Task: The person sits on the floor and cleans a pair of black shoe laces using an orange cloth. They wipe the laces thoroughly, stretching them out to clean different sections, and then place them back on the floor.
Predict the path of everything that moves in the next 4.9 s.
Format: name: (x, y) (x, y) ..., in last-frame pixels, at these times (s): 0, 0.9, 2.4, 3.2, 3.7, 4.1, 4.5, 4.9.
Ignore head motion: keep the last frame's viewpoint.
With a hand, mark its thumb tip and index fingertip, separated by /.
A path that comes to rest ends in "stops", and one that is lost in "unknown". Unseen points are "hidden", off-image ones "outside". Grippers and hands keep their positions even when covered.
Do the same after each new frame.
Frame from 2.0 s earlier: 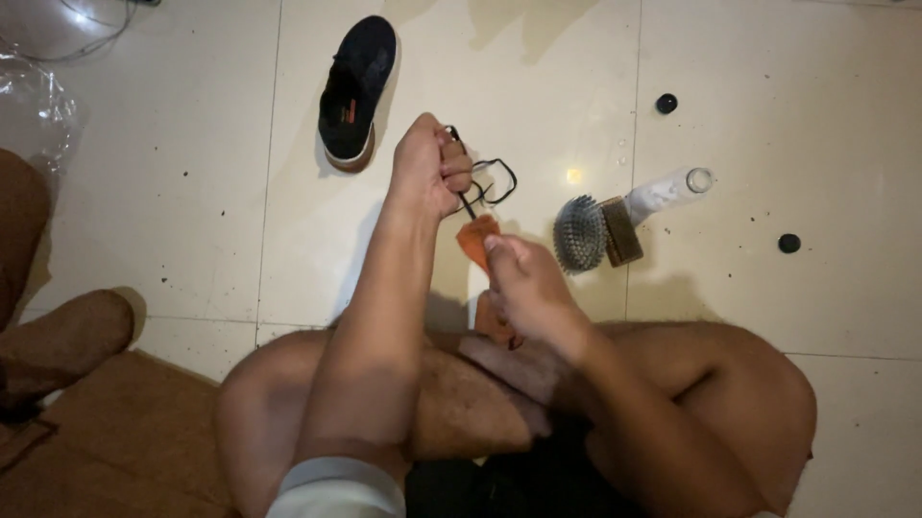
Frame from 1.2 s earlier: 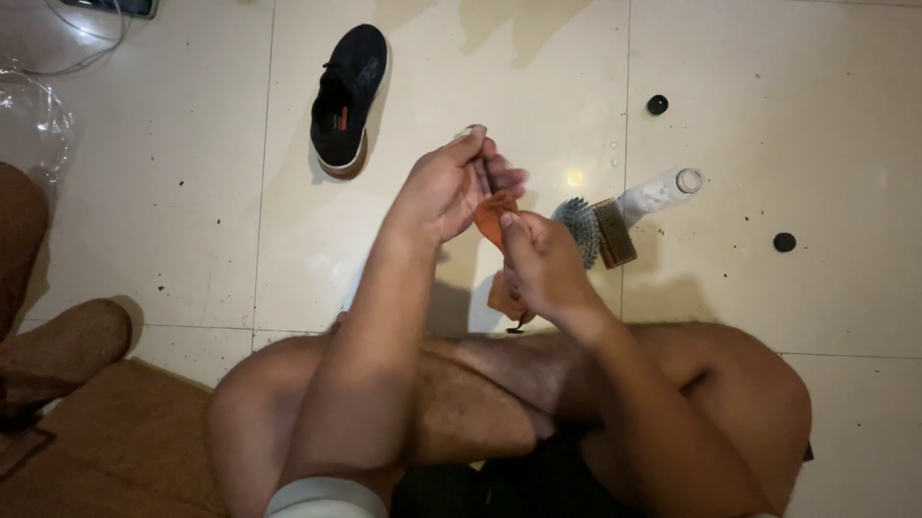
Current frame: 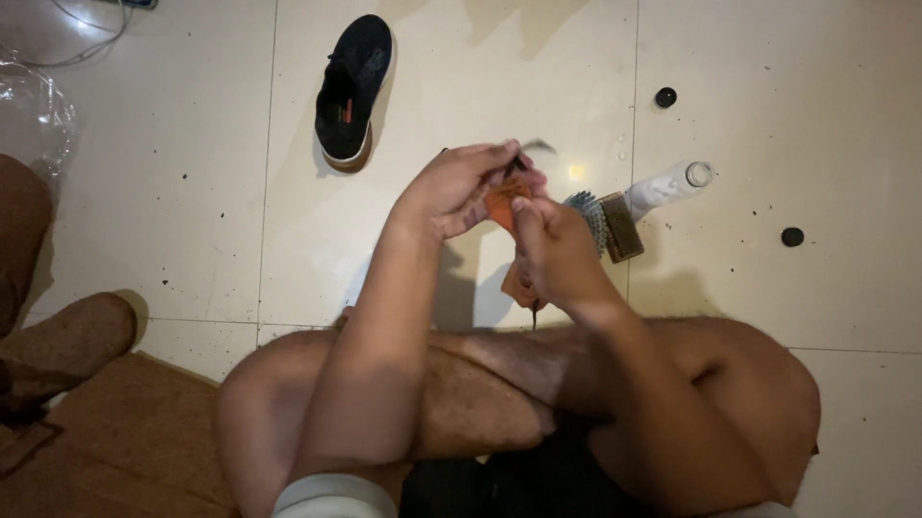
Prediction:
orange cloth: (506, 209) (475, 245) (512, 225) (503, 244) (589, 228) (545, 212) (492, 206) (497, 229)
black shoelace: (519, 161) (467, 197) (449, 201) (441, 188) (443, 199) (445, 199) (430, 196) (429, 198)
left hand: (514, 144)/(531, 164) (446, 121)/(452, 131) (496, 291)/(487, 244) (453, 228)/(448, 215) (533, 278)/(523, 239) (522, 261)/(497, 256) (512, 258)/(487, 251) (502, 250)/(480, 248)
right hand: (514, 209)/(517, 252) (494, 250)/(477, 255) (494, 224)/(494, 238) (524, 254)/(505, 175) (599, 177)/(571, 155) (655, 167)/(548, 156) (523, 212)/(519, 175) (534, 205)/(540, 184)

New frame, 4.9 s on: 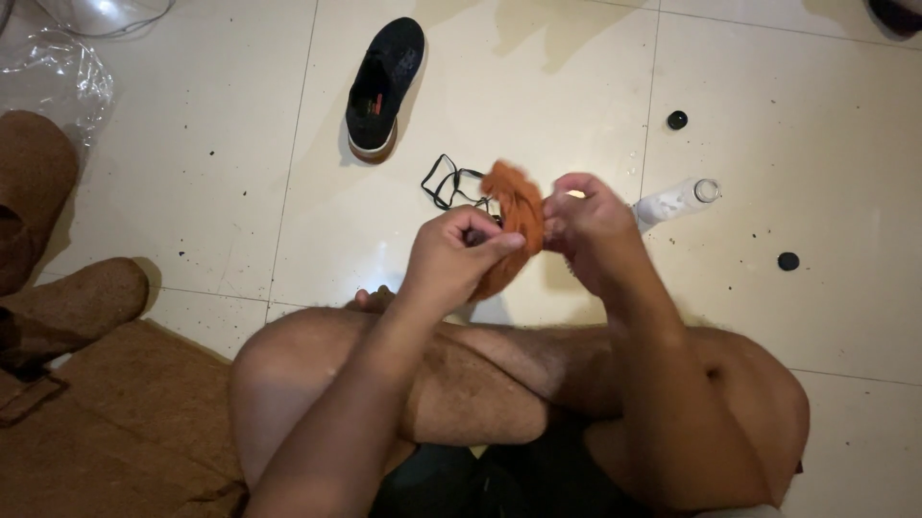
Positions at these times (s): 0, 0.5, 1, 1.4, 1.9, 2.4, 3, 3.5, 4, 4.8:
orange cloth: (516, 223) (521, 209) (506, 239) (554, 238) (535, 247) (534, 231) (529, 244) (596, 211) (597, 210) (536, 216)
black shoelace: (457, 187) (453, 180) (436, 173) (442, 178) (434, 170) (448, 184) stops
left hand: (522, 241)/(501, 239) (492, 206)/(482, 217) (490, 196)/(478, 200) (478, 200)/(503, 193) (497, 215)/(502, 207) (511, 245)/(508, 245) (509, 226)/(514, 221) (495, 220)/(497, 216) (492, 221)/(488, 219) (506, 222)/(511, 210)
right hand: (552, 204)/(559, 186) (559, 202)/(577, 185) (487, 251)/(476, 238) (538, 219)/(528, 215) (547, 230)/(535, 229) (533, 241)/(529, 234) (509, 217)/(512, 233) (548, 227)/(550, 235) (529, 240)/(533, 233) (509, 234)/(519, 258)

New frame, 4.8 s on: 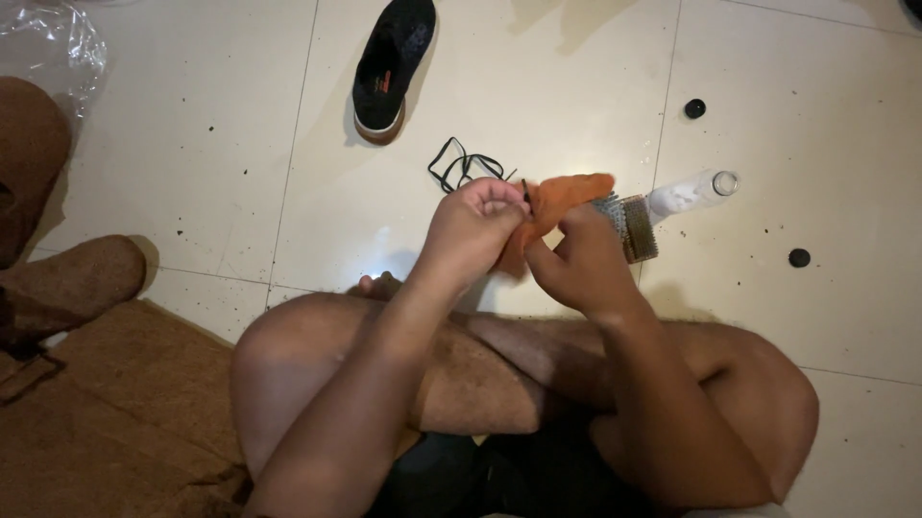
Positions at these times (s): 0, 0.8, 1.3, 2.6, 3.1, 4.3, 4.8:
orange cloth: (555, 206) (553, 190) (502, 254) (533, 251) (534, 234) (488, 292) (522, 270)
black shoelace: (465, 167) (454, 162) (489, 182) (466, 170) (468, 172) (451, 207) (469, 173)
left hand: (522, 211)/(528, 198) (535, 199)/(528, 202) (483, 150)/(481, 166) (524, 207)/(523, 231) (526, 207)/(518, 233) (395, 142)/(387, 103) (526, 226)/(542, 208)
right hand: (525, 224)/(534, 248) (543, 238)/(542, 247) (514, 233)/(504, 256) (543, 244)/(526, 263) (542, 238)/(528, 255) (511, 302)/(509, 314) (537, 251)/(525, 272)

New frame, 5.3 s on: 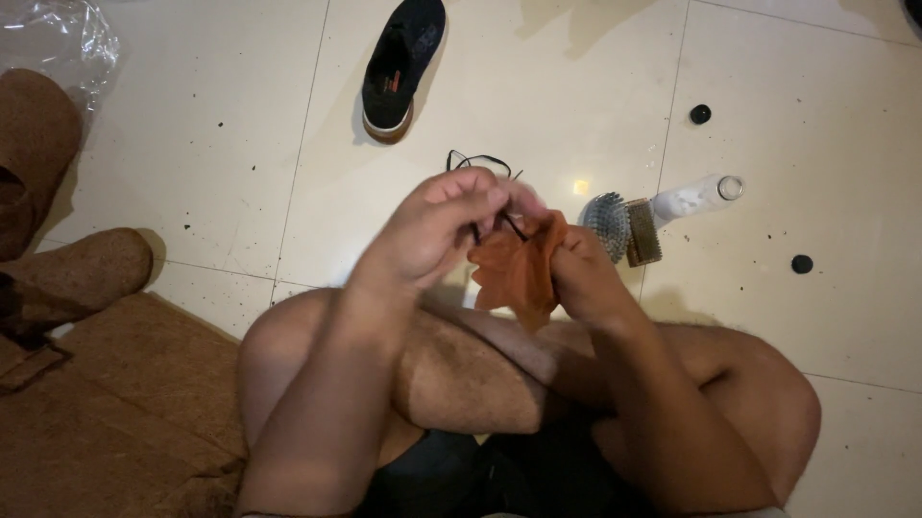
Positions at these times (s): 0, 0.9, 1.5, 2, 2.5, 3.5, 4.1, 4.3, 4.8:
orange cloth: (520, 270) (506, 302) (541, 271) (554, 267) (537, 265) (548, 278) (553, 268) (526, 289) (515, 320)
black shoelace: (501, 213) (467, 223) (498, 206) (536, 224) (494, 218) (495, 221) (533, 208) (515, 225) (466, 241)
left hand: (509, 195)/(492, 223) (411, 123)/(415, 134) (524, 237)/(535, 209) (544, 233)/(550, 227) (509, 147)/(496, 181) (464, 164)/(423, 108) (515, 189)/(514, 214) (505, 162)/(485, 188) (383, 112)/(372, 136)
right hand: (525, 247)/(510, 258) (512, 310)/(502, 324) (553, 229)/(536, 256) (561, 219)/(546, 246) (551, 236)/(541, 266) (559, 260)/(537, 257) (545, 251)/(527, 263) (538, 275)/(534, 284) (516, 324)/(516, 349)

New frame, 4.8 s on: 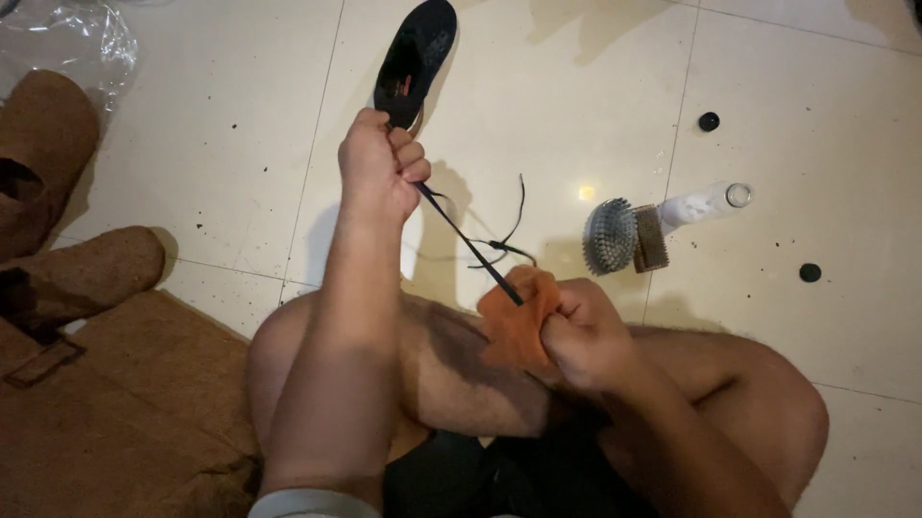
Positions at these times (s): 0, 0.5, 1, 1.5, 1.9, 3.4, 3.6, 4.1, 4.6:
orange cloth: (517, 319) (546, 270) (538, 270) (496, 305) (519, 311) (510, 283) (496, 295) (502, 319) (539, 269)
black shoelace: (470, 242) (523, 229) (516, 214) (469, 239) (471, 231) (426, 158) (481, 235) (454, 238) (502, 217)
left hand: (389, 113)/(378, 136) (501, 189)/(477, 132) (517, 176)/(530, 194) (424, 128)/(412, 151) (442, 125)/(432, 128) (475, 151)/(479, 168) (456, 129)/(448, 172) (379, 104)/(380, 138) (498, 193)/(480, 236)
right hand: (518, 324)/(518, 348) (552, 247)/(532, 262) (551, 263)/(528, 280) (505, 291)/(501, 306) (526, 284)/(518, 302) (525, 273)/(523, 290) (508, 270)/(502, 290) (508, 330)/(515, 350) (542, 244)/(538, 271)

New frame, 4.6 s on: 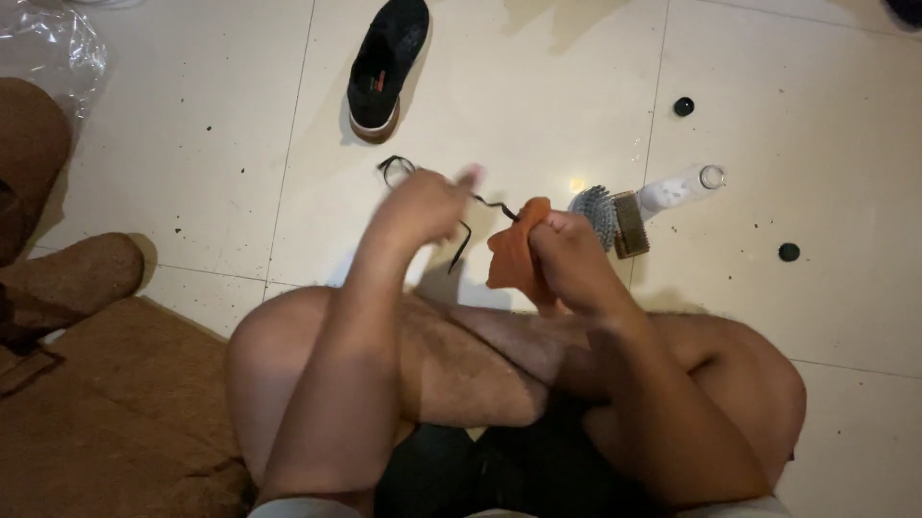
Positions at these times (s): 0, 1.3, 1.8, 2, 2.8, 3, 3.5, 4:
orange cloth: (517, 255) (472, 286) (493, 317) (503, 302) (530, 251) (517, 261) (483, 284) (516, 226)
black shoelace: (478, 204) (435, 210) (414, 213) (430, 204) (509, 200) (486, 213) (450, 226) (438, 213)
left hand: (476, 182)/(461, 226) (368, 104)/(368, 140) (314, 99)/(331, 131) (377, 92)/(421, 136) (503, 168)/(511, 176) (469, 123)/(467, 171) (403, 103)/(406, 129) (366, 85)/(384, 152)
right hand: (519, 230)/(516, 257) (484, 269)/(464, 291) (481, 325)/(488, 356) (525, 304)/(529, 317) (527, 208)/(514, 234) (517, 222)/(507, 262) (490, 281)/(499, 304) (523, 245)/(502, 242)

